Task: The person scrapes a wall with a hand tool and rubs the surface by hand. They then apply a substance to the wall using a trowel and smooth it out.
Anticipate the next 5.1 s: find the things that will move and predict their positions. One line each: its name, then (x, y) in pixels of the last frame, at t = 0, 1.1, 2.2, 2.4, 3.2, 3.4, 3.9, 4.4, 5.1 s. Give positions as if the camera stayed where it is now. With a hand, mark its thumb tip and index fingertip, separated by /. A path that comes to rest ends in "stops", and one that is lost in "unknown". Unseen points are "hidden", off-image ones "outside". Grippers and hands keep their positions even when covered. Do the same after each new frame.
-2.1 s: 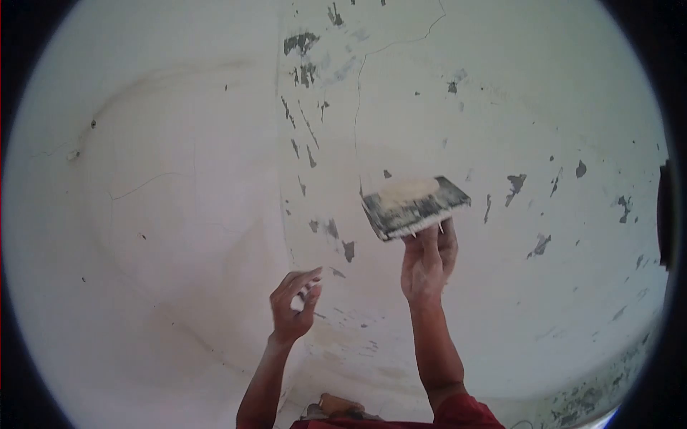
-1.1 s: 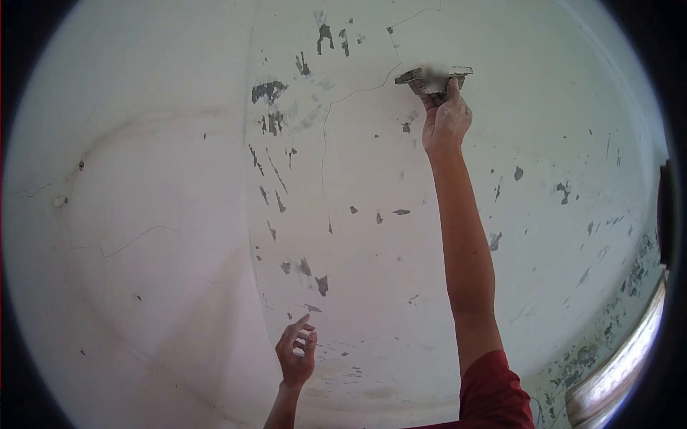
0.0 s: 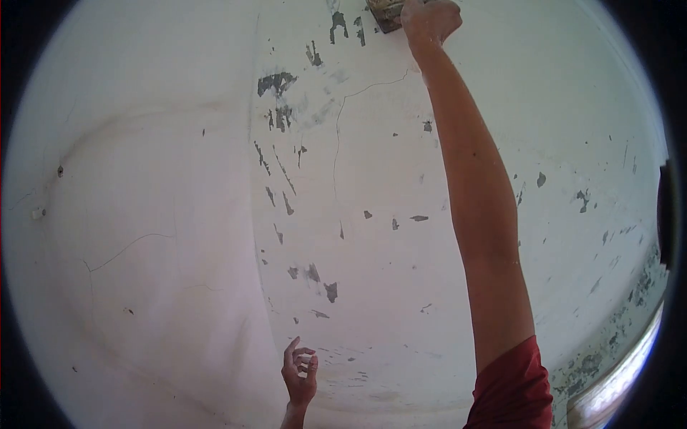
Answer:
rectangular plastering trowel: (391, 10) (395, 53) (424, 47) (400, 44) (471, 8) (446, 1) outside (453, 5) (423, 4)
left hand: (316, 357)/(298, 339) (323, 371)/(306, 355) (331, 387)/(314, 370) (333, 384)/(317, 367) (333, 389)/(318, 372) (333, 382)/(318, 366) (341, 374)/(325, 357) (342, 390)/(328, 373) (352, 387)/(340, 370)
right hand: outside/(435, 9) (409, 38)/(420, 56) (428, 30)/(443, 41) (405, 26)/(424, 33) outside/(482, 5) outside outside outside/(468, 2) outside

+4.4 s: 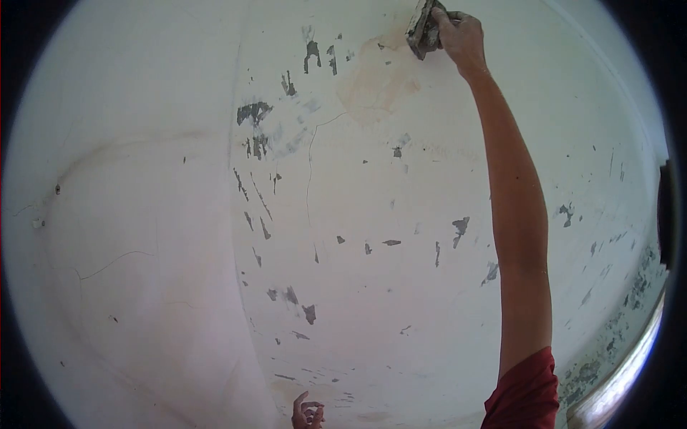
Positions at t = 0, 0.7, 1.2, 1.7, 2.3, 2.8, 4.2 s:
rectangular plastering trowel: (424, 28) (393, 29) outside (395, 1) (440, 1) (400, 19) (367, 84)
left hand: (321, 408)/(307, 392) (330, 405)/(319, 389) (333, 389)/(319, 370) (360, 188)/(349, 145) (320, 129)/(305, 90) (316, 122)/(305, 85) (293, 265)/(284, 233)
right hand: (433, 12)/(440, 23) (396, 14)/(401, 23) outside outside outside (407, 10)/(403, 8) (373, 63)/(378, 77)

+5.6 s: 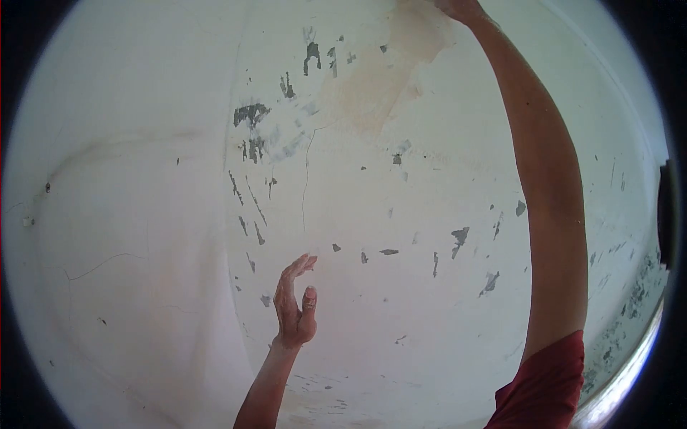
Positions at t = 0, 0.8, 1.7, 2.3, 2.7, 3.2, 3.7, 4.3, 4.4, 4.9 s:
rectangular plastering trowel: hidden (396, 34) (360, 42) (447, 18) (408, 49) (348, 105) (446, 7) outside (456, 5) (444, 15)
left hand: (313, 288)/(304, 256) (332, 295)/(323, 263) (320, 314)/(311, 280) (306, 318)/(297, 283) (308, 322)/(300, 288) (324, 333)/(317, 295) (308, 332)/(300, 294) (312, 328)/(306, 295) (311, 331)/(304, 297) (303, 332)/(298, 302)
right hand: outside (415, 27)/(404, 24) (370, 27)/(368, 26) outside/(444, 11) (410, 9)/(415, 18) (356, 92)/(356, 80) outside/(443, 5) outside outside outside

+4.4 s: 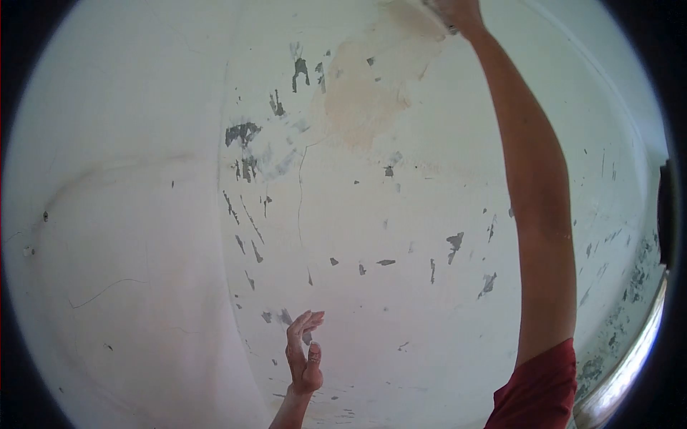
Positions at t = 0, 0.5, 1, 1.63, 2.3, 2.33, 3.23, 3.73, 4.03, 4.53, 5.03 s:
rectangular plastering trowel: (440, 13) (428, 23) (362, 59) (383, 34) (443, 21) (447, 21) (341, 88) (426, 27) (434, 42) (378, 82) (301, 151)
left hand: (315, 345)/(306, 312) (307, 346)/(300, 317) (339, 337)/(328, 310) (273, 137)/(262, 108) (267, 137)/(262, 108) (267, 137)/(262, 108) (270, 135)/(263, 109) (269, 184)/(262, 151) (251, 236)/(245, 206) (244, 245)/(242, 214) (242, 255)/(238, 221)
right hand: outside (421, 0)/(425, 4) (366, 48)/(367, 44) (396, 19)/(389, 24) (425, 8)/(432, 19) (431, 5)/(437, 17) (347, 78)/(345, 75) (432, 18)/(435, 20) (437, 25)/(439, 30) (387, 74)/(388, 69) (308, 146)/(315, 142)

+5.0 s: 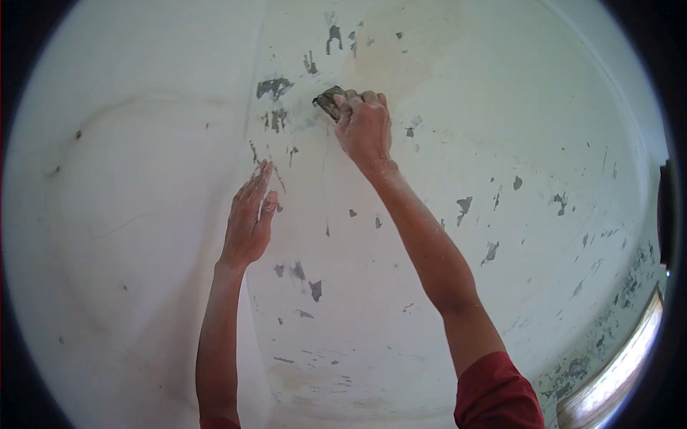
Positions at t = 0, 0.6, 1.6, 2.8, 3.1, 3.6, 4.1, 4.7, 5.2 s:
rectangular plastering trowel: (334, 105) (322, 87) (353, 70) (330, 137) (370, 100) (374, 63) (289, 134) (383, 27) (358, 39)
right hand: (341, 100)/(347, 99) (333, 85)/(325, 73) (361, 69)/(362, 62) (331, 143)/(325, 127) (382, 97)/(381, 94) (380, 59)/(382, 53) (295, 125)/(302, 121) (388, 17)/(398, 19) (363, 29)/(366, 30)

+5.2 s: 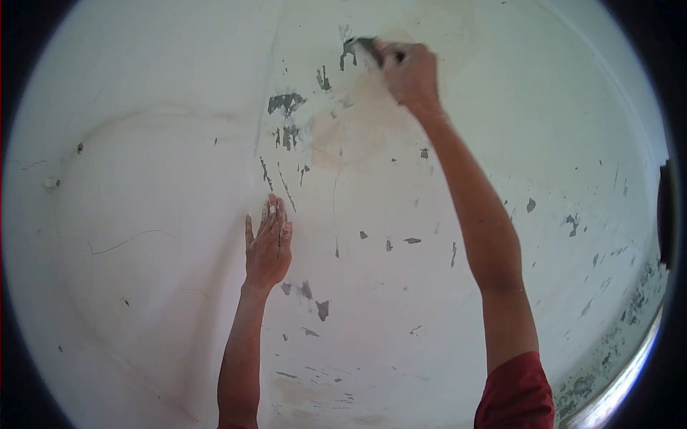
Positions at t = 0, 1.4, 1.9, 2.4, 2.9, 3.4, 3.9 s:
rectangular plastering trowel: (374, 55) (391, 55) (414, 58) (305, 131) (336, 19) (310, 78) (305, 119)
right hand: (379, 45)/(381, 46) (393, 46)/(402, 48) (421, 52)/(428, 55) (312, 122)/(318, 121) (338, 7)/(335, 11) (313, 65)/(318, 61) (303, 114)/(306, 108)

